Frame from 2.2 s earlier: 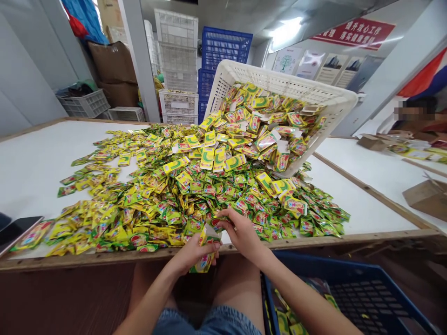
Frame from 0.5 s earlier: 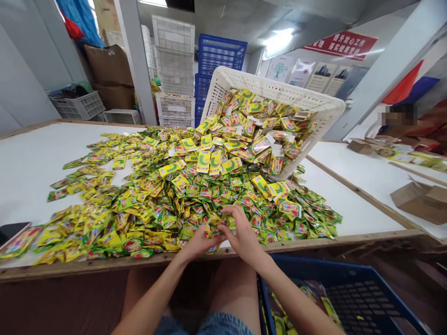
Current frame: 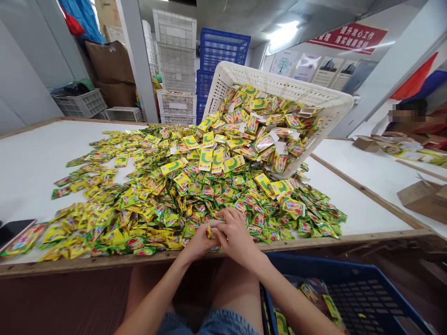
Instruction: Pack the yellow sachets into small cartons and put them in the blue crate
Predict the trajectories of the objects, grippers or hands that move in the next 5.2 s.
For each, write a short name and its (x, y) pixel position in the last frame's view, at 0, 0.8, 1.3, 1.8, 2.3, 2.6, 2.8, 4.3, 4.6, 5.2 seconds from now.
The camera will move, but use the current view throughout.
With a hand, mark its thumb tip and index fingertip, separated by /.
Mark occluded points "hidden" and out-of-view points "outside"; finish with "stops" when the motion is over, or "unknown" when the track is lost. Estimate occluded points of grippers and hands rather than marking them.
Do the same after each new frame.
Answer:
small yellow carton: (213, 234) (213, 236) (213, 239) (212, 238) (237, 253) (326, 300) hidden hidden hidden hidden
small yellow carton: (173, 166) (173, 166) (173, 166) (173, 166) (173, 166) (173, 166) (174, 166) (187, 216) (201, 227) (202, 238)
yellow sachets: hidden hidden hidden hidden hidden hidden hidden (217, 201) (213, 209) (211, 209)
left hand: (226, 238)/(226, 230) (211, 234)/(213, 233) (211, 235)/(214, 231) (210, 233)/(212, 231) (233, 251)/(232, 232) (187, 184)/(178, 174) (181, 171)/(168, 162) (199, 219)/(200, 217) (214, 229)/(208, 232) (217, 239)/(214, 239)
right hand: (216, 228)/(215, 233) (221, 230)/(214, 230) (218, 235)/(214, 230) (219, 234)/(215, 230) (251, 252)/(245, 246) (320, 276)/(320, 269) (262, 258)/(259, 254) (217, 203)/(219, 198) (218, 209)/(212, 206) (215, 210)/(214, 201)

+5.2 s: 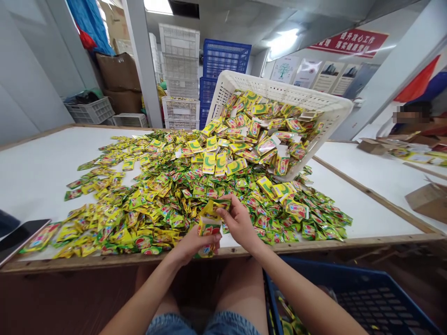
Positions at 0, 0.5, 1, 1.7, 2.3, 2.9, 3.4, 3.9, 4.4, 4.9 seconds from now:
small yellow carton: (209, 234) (210, 237) (216, 237) (226, 230) (224, 228) (223, 231) (224, 233) (224, 231) (271, 247) hidden
yellow sachets: (216, 208) (213, 220) (219, 216) hidden hidden hidden hidden hidden hidden hidden
left hand: (222, 237)/(219, 237) (224, 240)/(220, 241) (229, 240)/(227, 238) (237, 239)/(235, 232) (232, 241)/(229, 223) (219, 232)/(218, 225) (221, 235)/(222, 232) (220, 225)/(221, 224) (215, 238)/(218, 230) (218, 241)/(221, 240)
right hand: (220, 209)/(219, 202) (217, 225)/(214, 223) (218, 220)/(218, 213) (230, 220)/(229, 220) (233, 233)/(231, 225) (231, 229)/(226, 229) (229, 233)/(223, 231) (230, 227)/(226, 227) (276, 239)/(270, 238) (295, 210)/(300, 201)

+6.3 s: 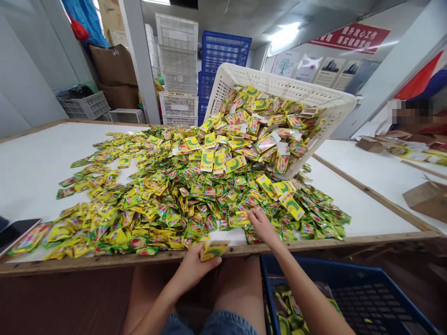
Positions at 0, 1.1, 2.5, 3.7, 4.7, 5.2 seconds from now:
small yellow carton: (213, 249) (225, 234) (224, 242) (218, 231) (221, 232) (221, 232)
yellow sachets: (242, 219) (246, 221) (226, 223) hidden hidden hidden
left hand: (222, 258)/(223, 249) (232, 239)/(232, 235) (232, 236)/(228, 227) (223, 234)/(215, 217) (220, 226)/(224, 224) (221, 228)/(224, 226)
right hand: (248, 211)/(254, 220) (242, 222)/(243, 219) (227, 222)/(227, 222) (225, 231)/(222, 223) (226, 226)/(222, 225) (228, 227)/(224, 226)

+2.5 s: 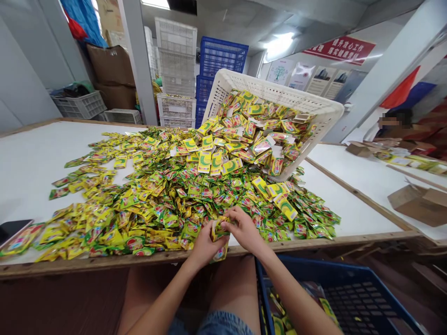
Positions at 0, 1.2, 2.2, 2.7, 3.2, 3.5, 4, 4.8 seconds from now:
small yellow carton: (220, 241) (215, 232) (217, 233) (217, 233) (263, 244) hidden hidden hidden
small yellow carton: (286, 207) (286, 207) (286, 207) (286, 207) (286, 207) (287, 206) (247, 222) (211, 239)
left hand: (228, 236)/(224, 228) (219, 234)/(212, 218) (216, 226)/(220, 224) (217, 229)/(220, 226) (213, 232)/(211, 221) (218, 234)/(219, 231) (229, 237)/(223, 218) (213, 232)/(216, 230)
right hand: (223, 223)/(223, 223) (221, 231)/(219, 223) (222, 227)/(218, 226) (224, 228)/(220, 226) (264, 232)/(257, 232) (291, 219)/(295, 209) (250, 232)/(245, 219) (242, 206)/(249, 194)

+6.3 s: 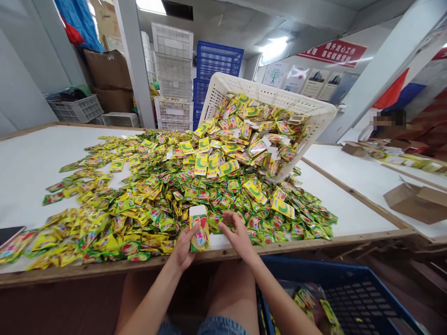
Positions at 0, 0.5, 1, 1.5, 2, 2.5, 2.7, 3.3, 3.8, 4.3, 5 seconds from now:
small yellow carton: (200, 231) (200, 233) (202, 239) (200, 238) (204, 242) (208, 237) (212, 236) (210, 232) (211, 234) (211, 234) (213, 238)
yellow sachets: hidden (221, 224) (222, 226) (222, 226) (222, 231) (225, 211) (220, 219) hidden hidden hidden hidden
left hand: (201, 225)/(205, 222) (200, 228)/(204, 221) (204, 232)/(207, 227) (202, 234)/(204, 229) (206, 237)/(209, 234) (215, 235)/(214, 229) (222, 242)/(219, 235) (220, 237)/(218, 225) (215, 230)/(210, 220) (208, 228)/(208, 219) (211, 225)/(212, 224)
right hand: (221, 224)/(224, 216) (224, 221)/(227, 227) (223, 218)/(228, 223) (223, 220)/(222, 222) (215, 228)/(212, 229) (227, 216)/(226, 211) (224, 222)/(222, 221) (214, 223)/(216, 226) (218, 229)/(217, 221) (219, 227)/(216, 219) (218, 226)/(217, 228)

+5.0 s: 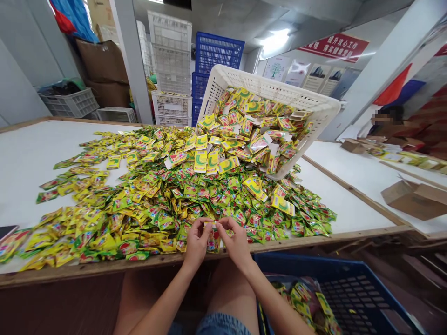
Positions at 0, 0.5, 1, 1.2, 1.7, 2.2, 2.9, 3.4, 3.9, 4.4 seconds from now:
small yellow carton: (214, 236) (213, 238) (306, 310) hidden hidden hidden hidden hidden hidden hidden
small yellow carton: (283, 206) (283, 206) (283, 206) (284, 203) (233, 257) (198, 291) (176, 248) (186, 241) (192, 236) (199, 235)
yellow sachets: hidden hidden hidden hidden hidden (171, 244) (212, 227) (221, 226) (212, 225) (226, 221)
left hand: (211, 223)/(212, 222) (211, 231)/(213, 230) (209, 236)/(211, 231) (211, 240)/(215, 235) (231, 264)/(237, 239) (208, 301)/(211, 295) (190, 245)/(191, 239) (196, 239)/(197, 232) (203, 237)/(204, 231) (208, 230)/(214, 223)
right hand: (219, 224)/(218, 226) (219, 233)/(215, 230) (294, 221)/(290, 210) (289, 210)/(285, 198) (235, 281)/(227, 252) (171, 249)/(177, 246) (213, 229)/(215, 228) (221, 227)/(224, 230) (213, 222)/(217, 227) (227, 220)/(228, 225)

